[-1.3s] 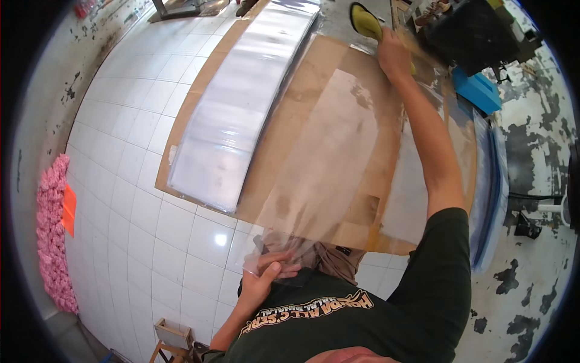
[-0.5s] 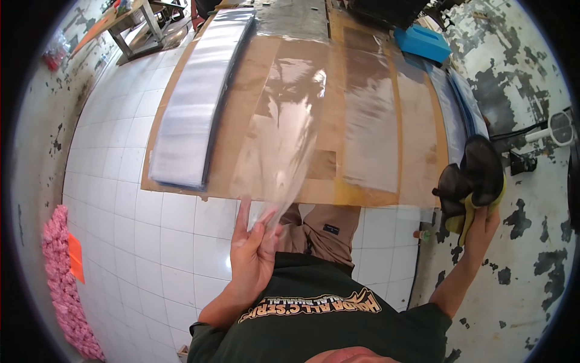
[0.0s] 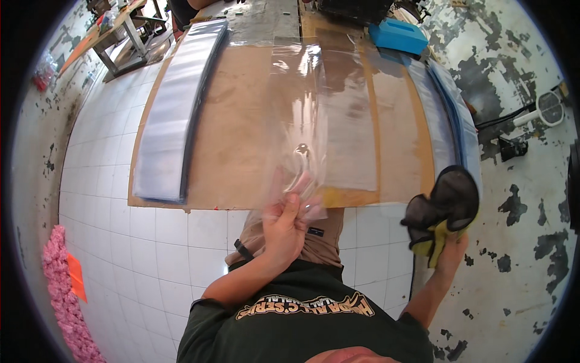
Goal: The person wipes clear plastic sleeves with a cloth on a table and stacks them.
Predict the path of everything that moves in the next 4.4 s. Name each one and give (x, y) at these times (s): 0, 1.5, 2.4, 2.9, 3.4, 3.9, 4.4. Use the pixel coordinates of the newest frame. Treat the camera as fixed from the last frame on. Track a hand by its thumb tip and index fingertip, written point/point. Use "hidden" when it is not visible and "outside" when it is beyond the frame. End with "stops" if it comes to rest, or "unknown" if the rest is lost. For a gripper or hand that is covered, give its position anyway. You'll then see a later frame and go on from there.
yellow and grey cloth: (442, 211) (437, 267) (440, 281) (438, 274) (434, 261) (427, 243) (385, 103)
clear plastic sleeve: (395, 127) (395, 137) (397, 148) (405, 143) (378, 141) (290, 150) (240, 138)
left hand: (293, 195)/(278, 168) (394, 206)/(390, 211) (393, 218)/(377, 195) (388, 212)/(387, 183) (356, 201)/(354, 167) (269, 219)/(262, 187) (203, 194)/(214, 175)
right hand: (453, 226)/(446, 219) (444, 277)/(440, 260) (441, 284)/(440, 270) (439, 278)/(440, 262) (438, 267)/(435, 250) (430, 248)/(423, 230) (409, 130)/(377, 106)

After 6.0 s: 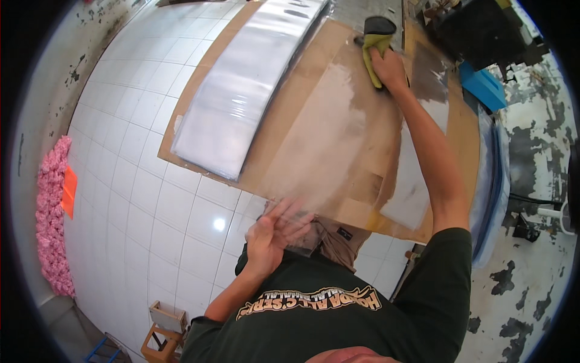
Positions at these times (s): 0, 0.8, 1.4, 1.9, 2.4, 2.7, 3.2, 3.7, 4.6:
yellow and grey cloth: (376, 44) (347, 53) (401, 26) (493, 166) (495, 224) (455, 187) (324, 144) (292, 185) (359, 47)
clear plastic sleeve: (322, 145) (323, 146) (321, 139) (364, 103) (350, 133) (337, 150) (341, 132) (333, 138) (324, 138)
left hand: (263, 219)/(288, 198) (257, 235)/(260, 215) (257, 225)/(259, 205) (325, 103)/(322, 71) (324, 189)/(350, 172) (287, 193)/(277, 176) (267, 173)/(301, 150) (261, 188)/(294, 165) (265, 233)/(285, 215)
right hand: (369, 50)/(375, 54) (341, 67)/(351, 49) (404, 23)/(408, 27) (497, 177)/(492, 160) (503, 236)/(502, 211) (472, 195)/(456, 165) (319, 165)/(313, 137) (290, 207)/(278, 179) (356, 51)/(362, 39)

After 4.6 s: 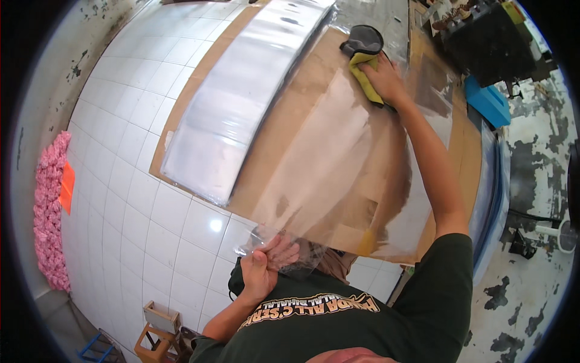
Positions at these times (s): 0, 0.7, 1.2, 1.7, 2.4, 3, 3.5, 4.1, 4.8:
yellow and grey cloth: (365, 59) (351, 145) (427, 65) (316, 140) (405, 12) (464, 220) stops
clear plastic sleeve: (322, 159) (319, 168) (329, 151) (325, 162) (329, 161) (356, 193) (405, 216) (407, 194) (380, 188)
left hand: (256, 254)/(278, 235) (270, 250)/(276, 229) (271, 247)/(276, 227) (270, 251)/(275, 232) (272, 260)/(264, 227) (317, 269)/(292, 211) (356, 206)/(373, 183) (424, 100)/(409, 64) (378, 117)/(375, 96)
right hand: (362, 64)/(369, 51) (356, 157)/(362, 124) (437, 58)/(435, 66) (311, 153)/(307, 119) (413, 10)/(423, 11) (436, 236)/(461, 203) (444, 245)/(450, 227) (399, 262)/(398, 250) (370, 255)/(354, 250)

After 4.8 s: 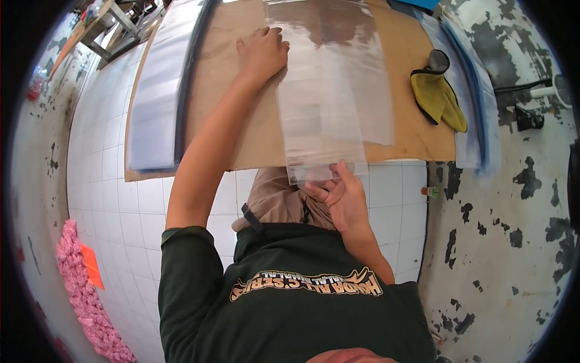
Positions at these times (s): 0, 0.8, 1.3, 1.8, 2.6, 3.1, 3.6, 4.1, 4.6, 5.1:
clear plastic sleeve: (317, 95) (323, 97) (323, 94) (334, 91) (344, 81) (341, 81) (339, 79) (329, 79) (328, 88) (332, 94)
left hand: (286, 43)/(277, 30) (286, 43)/(279, 35) (280, 43)/(277, 28) (294, 49)/(287, 34) (291, 49)/(284, 30) (291, 50)/(281, 30) (291, 51)/(287, 33) (282, 49)/(277, 30) (279, 51)/(284, 41) (278, 51)/(283, 43)
right hand: (341, 163)/(324, 166) (355, 160)/(341, 159) (349, 147)/(346, 148) (368, 156)/(368, 168) (401, 135)/(392, 125) (389, 153)/(387, 135) (387, 143)/(376, 128) (374, 142)/(364, 127) (364, 153)/(359, 149) (374, 165)/(366, 163)

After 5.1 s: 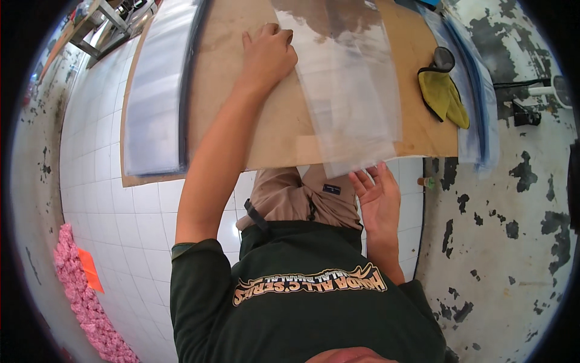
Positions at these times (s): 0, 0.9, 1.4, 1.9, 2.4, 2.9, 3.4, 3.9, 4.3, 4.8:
clear plastic sleeve: (343, 91) (332, 76) (339, 66) (380, 68) hidden hidden hidden hidden hidden hidden
left hand: (285, 44)/(288, 36) (307, 138)/(291, 114) (343, 140)/(320, 105) (325, 115)/(326, 96) (340, 121)/(336, 97) (356, 105)/(331, 79) (361, 108)/(334, 85) (362, 119)/(341, 95) (368, 121)/(348, 97) (346, 96)/(330, 76)
right hand: (386, 164)/(376, 161) (398, 139)/(375, 131) (387, 114)/(380, 102) (413, 117)/(406, 108) (394, 115)/(388, 111) (390, 108)/(388, 113) (425, 104)/(409, 117) (411, 105)/(406, 119) (408, 101)/(403, 104) (394, 100)/(390, 101)

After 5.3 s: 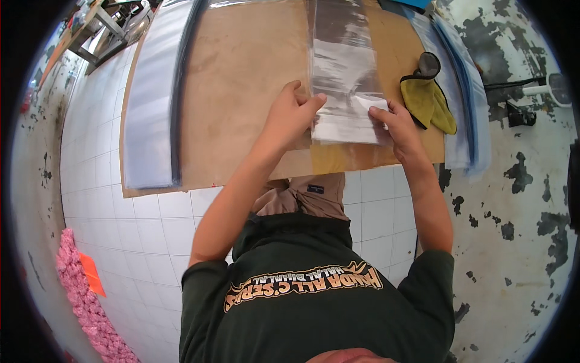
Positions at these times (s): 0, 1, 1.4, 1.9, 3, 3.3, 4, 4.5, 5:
thin stack of clear plastic sleeves: (345, 71) (364, 97) (420, 127) (387, 76) (317, 46) (301, 45) (334, 59) (324, 77) (314, 81)
left hand: (322, 95)/(310, 90) (380, 159)/(382, 151) (364, 72)/(373, 78) (263, 39)/(263, 36) (220, 93)/(211, 86) (216, 95)/(207, 87) (231, 89)/(228, 83) (275, 96)/(240, 80) (240, 95)/(245, 98)
right hand: (372, 107)/(372, 106) (419, 169)/(395, 158) (483, 220)/(503, 206) (504, 171)/(514, 156) (436, 140)/(440, 132) (425, 141)/(428, 132) (468, 101)/(468, 96) (279, 95)/(287, 69) (260, 113)/(269, 91)

